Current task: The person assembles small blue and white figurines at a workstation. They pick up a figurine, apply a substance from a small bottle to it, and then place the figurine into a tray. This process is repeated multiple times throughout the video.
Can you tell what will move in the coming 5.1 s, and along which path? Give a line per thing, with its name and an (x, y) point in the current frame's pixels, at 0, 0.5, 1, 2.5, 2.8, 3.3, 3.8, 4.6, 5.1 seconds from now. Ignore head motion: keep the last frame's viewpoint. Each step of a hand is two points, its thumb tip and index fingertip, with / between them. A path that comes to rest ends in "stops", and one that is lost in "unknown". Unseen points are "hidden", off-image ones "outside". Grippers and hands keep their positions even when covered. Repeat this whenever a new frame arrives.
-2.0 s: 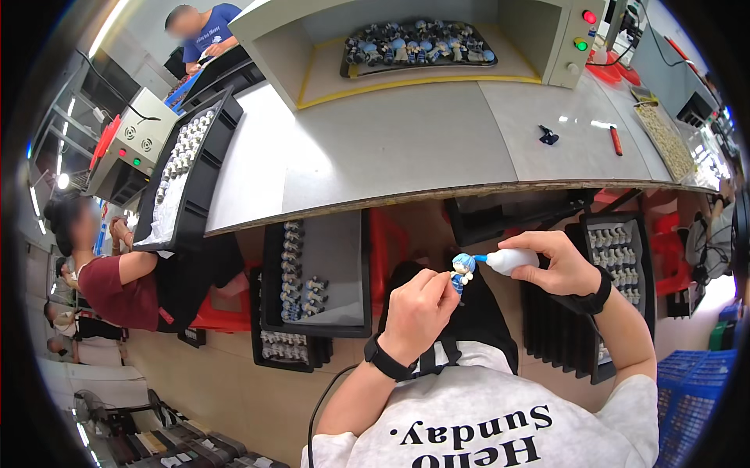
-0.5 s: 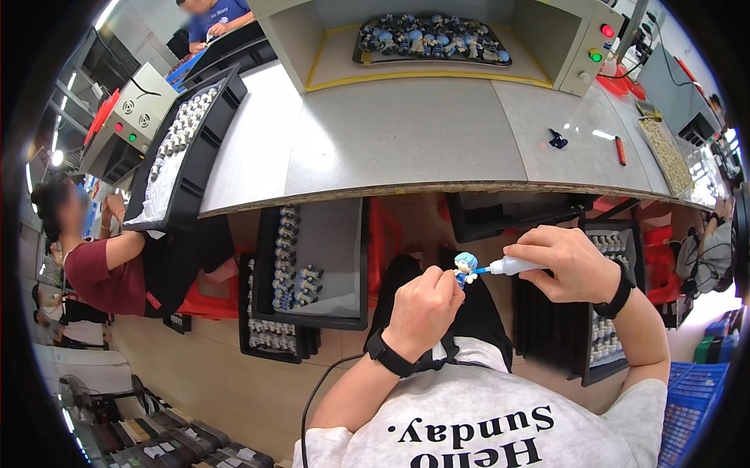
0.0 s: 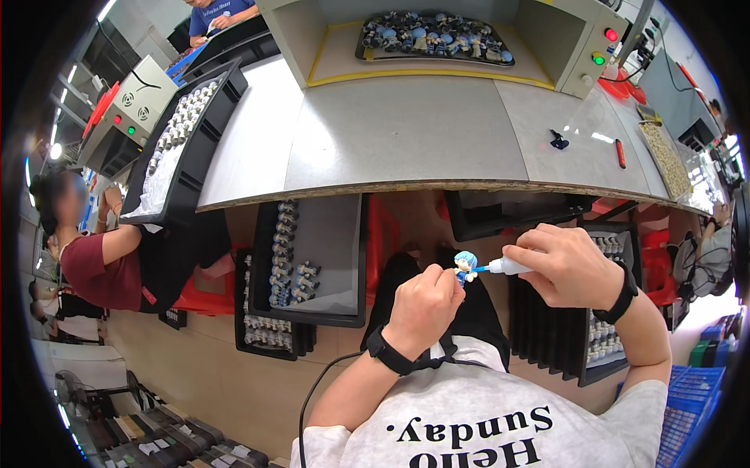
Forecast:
white glue bottle with blue tip: (511, 266) (507, 265) (581, 185) (562, 168) (568, 161) (582, 123) stops
blue and white figurine: (464, 268) (463, 267) (457, 264) (419, 247) (394, 254) (409, 246) (467, 253) (465, 271) (469, 274)
left hand: (454, 283)/(452, 280) (451, 283)/(451, 279) (444, 275)/(446, 272) (405, 261)/(409, 252) (381, 265)/(382, 256) (397, 258)/(399, 250) (455, 263)/(457, 258) (461, 290)/(458, 279) (463, 294)/(464, 283)
right hand: (529, 273)/(514, 255) (527, 272)/(513, 255) (582, 193)/(582, 171) (579, 171)/(563, 147) (585, 167)/(575, 145) (575, 129)/(586, 132) (496, 273)/(499, 243) (473, 287)/(479, 270) (480, 287)/(484, 275)

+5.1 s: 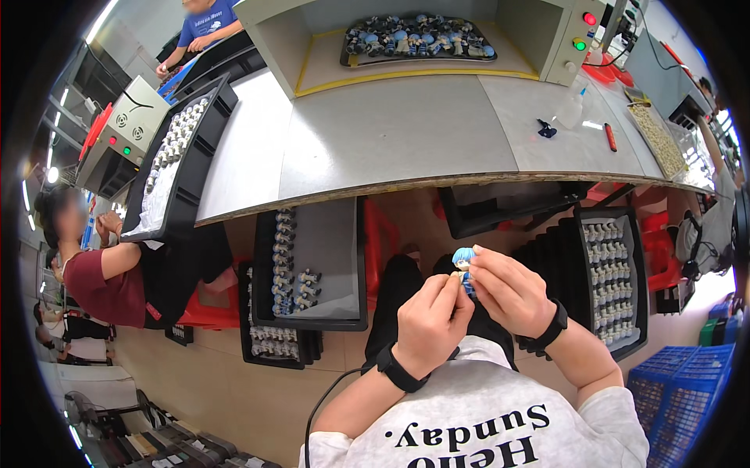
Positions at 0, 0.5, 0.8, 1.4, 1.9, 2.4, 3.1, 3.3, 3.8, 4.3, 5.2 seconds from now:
blue and white figurine: (464, 268) (464, 271) (463, 278) (462, 280) stops
left hand: (460, 288)/(459, 276) (463, 292)/(464, 274) (459, 299)/(463, 284) (454, 293)/(458, 284) stops
right hand: (476, 279)/(478, 267) (478, 282)/(479, 269) (476, 288)/(477, 276) (475, 289)/(475, 276) (473, 290)/(473, 279) (474, 298)/(474, 287) (474, 297)/(470, 285) (474, 295)/(470, 283) stops

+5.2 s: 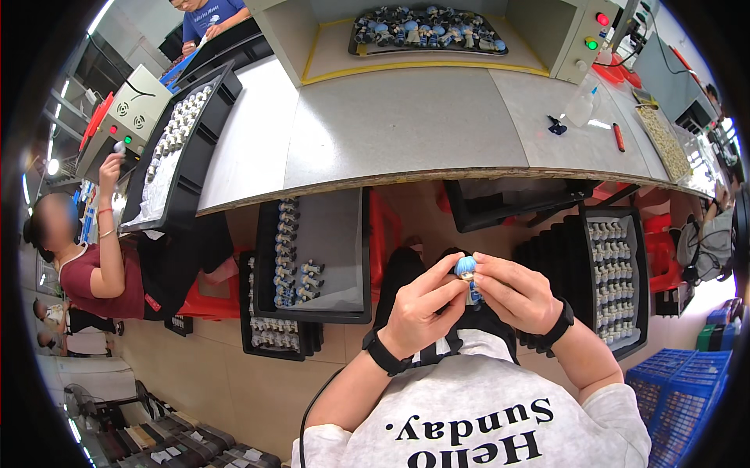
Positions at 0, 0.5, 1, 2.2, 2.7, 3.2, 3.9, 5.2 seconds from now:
blue and white figurine: (468, 277) (467, 277) hidden (463, 274) (463, 274) (460, 273) (458, 275) (438, 269)

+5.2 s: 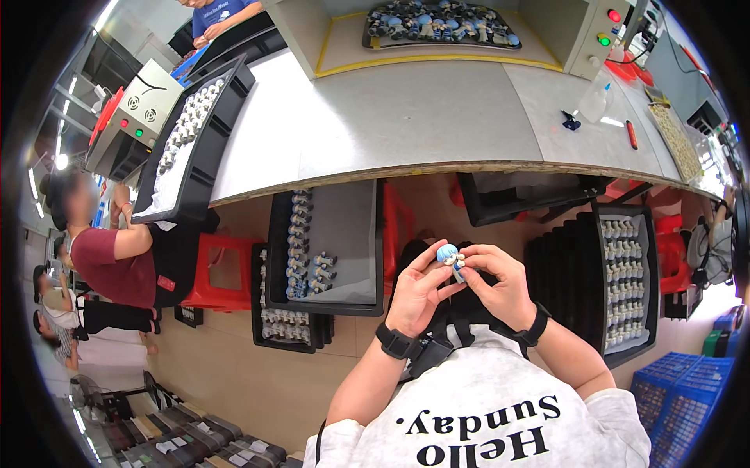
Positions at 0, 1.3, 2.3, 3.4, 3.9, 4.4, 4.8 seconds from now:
blue and white figurine: (452, 262) (328, 243) hidden (320, 248) stops
blue and white figurine: hidden hidden hidden (481, 11) (425, 182) (453, 232) (459, 233)
left hand: (446, 268)/(445, 241) (328, 235)/(319, 238) (344, 269)/(330, 246) (387, 251)/(389, 242) (391, 191)/(405, 167) (432, 225)/(440, 216) (454, 249)/(456, 231)
right hand: (466, 271)/(467, 263) (463, 256)/(460, 247) (487, 41)/(484, 30) (472, 8)/(475, 5) (459, 209)/(451, 198) (459, 266)/(464, 235) (462, 260)/(467, 238)

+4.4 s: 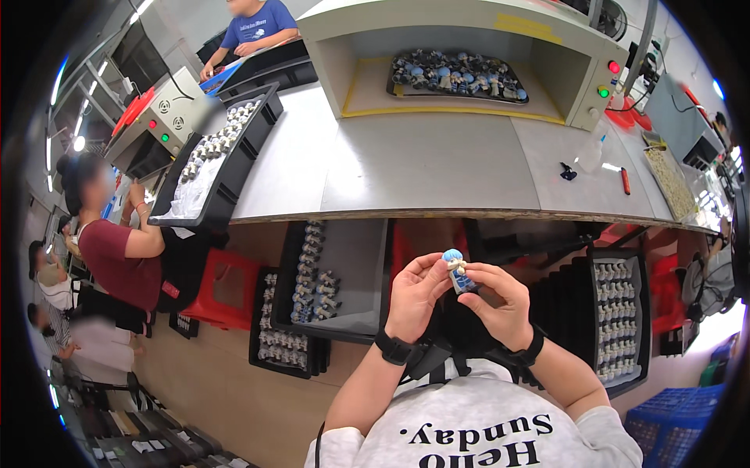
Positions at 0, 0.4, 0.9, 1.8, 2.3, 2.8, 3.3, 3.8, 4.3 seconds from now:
white glue bottle with blue tip: (591, 156) (591, 156) (591, 156) (591, 156) (591, 155) (567, 179) (511, 265) stops
left hand: (439, 262)/(446, 254) (457, 284)/(460, 269) (461, 287)/(463, 276) (450, 286)/(452, 279) (447, 269)/(450, 263) (451, 269)/(452, 264) (451, 278)/(452, 274) stops
right hand: (461, 299)/(467, 272) (463, 294)/(469, 276) (471, 291)/(474, 284) (528, 250)/(534, 246) (583, 164)/(601, 152) (569, 189)/(563, 174) (515, 280)/(504, 258) (513, 283)/(503, 265) (512, 283)/(503, 267)

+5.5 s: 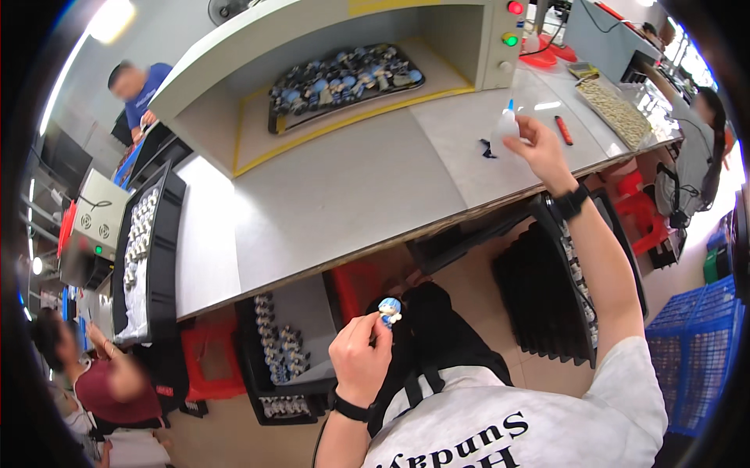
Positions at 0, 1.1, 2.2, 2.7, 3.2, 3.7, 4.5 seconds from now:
blue and white figurine: (389, 312) (407, 312) (409, 315) (413, 319) (420, 328) (422, 339) (423, 346)
left hand: (378, 320)/(378, 317) (402, 324)/(400, 317) (409, 331)/(404, 323) (412, 334)/(408, 322) (415, 341)/(416, 329) (412, 340)/(417, 337) (419, 341)/(404, 350)
right hand: (504, 142)/(505, 121) (420, 330)/(416, 313) (427, 329)/(421, 313) (429, 328)/(425, 313) (437, 336)/(428, 320) (443, 346)/(432, 336) (448, 349)/(435, 341)

